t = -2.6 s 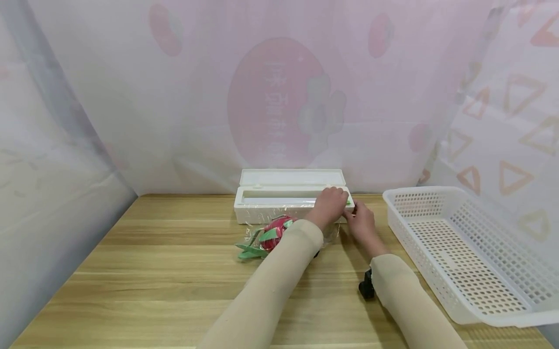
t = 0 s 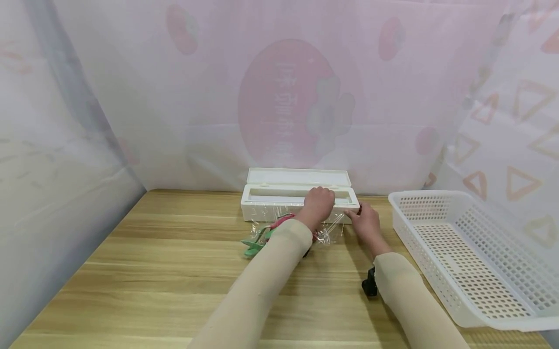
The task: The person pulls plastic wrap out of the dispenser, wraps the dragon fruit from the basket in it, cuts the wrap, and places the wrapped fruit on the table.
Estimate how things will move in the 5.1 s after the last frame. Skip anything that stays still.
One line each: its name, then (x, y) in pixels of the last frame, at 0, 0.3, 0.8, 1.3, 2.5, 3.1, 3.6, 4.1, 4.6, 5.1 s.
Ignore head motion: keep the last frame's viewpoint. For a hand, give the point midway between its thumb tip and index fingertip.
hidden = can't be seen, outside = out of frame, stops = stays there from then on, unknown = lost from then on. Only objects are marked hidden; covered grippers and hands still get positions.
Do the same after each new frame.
small green cutter slider: hidden hidden hidden (318, 201) (291, 200) (286, 200) (281, 200) (278, 200) (275, 201) (272, 200)
left hand: (320, 201) (313, 201) (308, 202) (302, 201) (279, 200) (274, 200) (271, 200) (267, 200) (265, 200) (261, 200)

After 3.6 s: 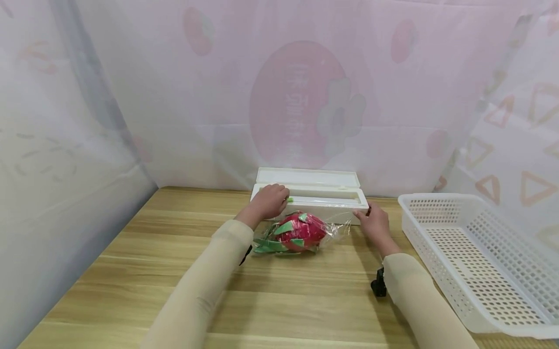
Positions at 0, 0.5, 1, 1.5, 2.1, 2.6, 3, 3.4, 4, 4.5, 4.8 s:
small green cutter slider: (290, 200) (287, 200) (284, 200) (281, 200) (271, 199) (268, 200) (263, 200) (261, 200) (256, 199) stops
left hand: (279, 199) (276, 199) (273, 199) (270, 199) (260, 199) (257, 200) (251, 200) (250, 200) (246, 200) stops

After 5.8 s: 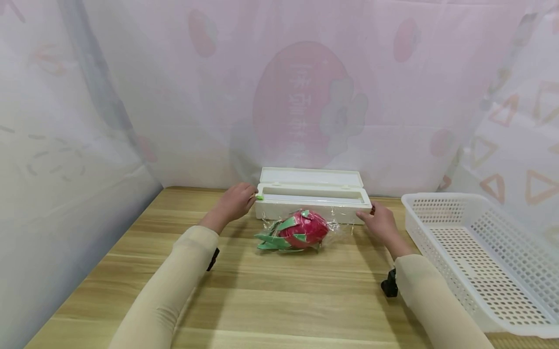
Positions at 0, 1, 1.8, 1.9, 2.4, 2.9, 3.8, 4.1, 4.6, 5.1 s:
left hand: (249, 196) (259, 197) (265, 200) (264, 201) (264, 203) (265, 204) (262, 209) (260, 212) (258, 217) (259, 220)
right hand: (354, 208) (355, 208) (344, 208) (343, 209) (340, 210) (342, 210) (350, 215) (350, 216) (350, 224) (347, 227)

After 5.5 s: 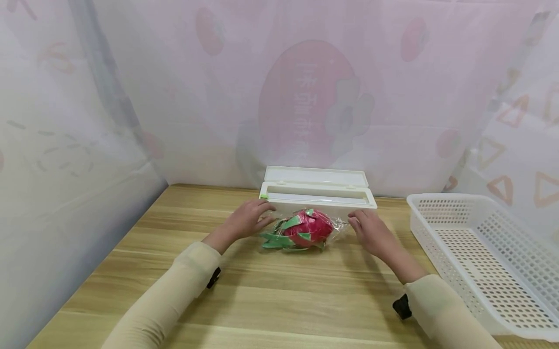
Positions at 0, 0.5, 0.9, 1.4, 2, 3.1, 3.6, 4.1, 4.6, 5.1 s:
red and green dragon fruit: (306, 229) (306, 229) (305, 228) (306, 229) (303, 233) (302, 241) stops
clear plastic wrap sheet: (311, 226) (309, 227) (308, 227) (309, 228) (306, 232) (305, 239) (306, 241) stops
left hand: (269, 216) (275, 223) (275, 231) (275, 230) (272, 229) (270, 235) (269, 235) (265, 237) (267, 238) (270, 235)
right hand: (341, 218) (325, 216) (323, 220) (322, 223) (324, 228) (322, 227) (322, 238) (321, 238) (325, 241) (326, 244)

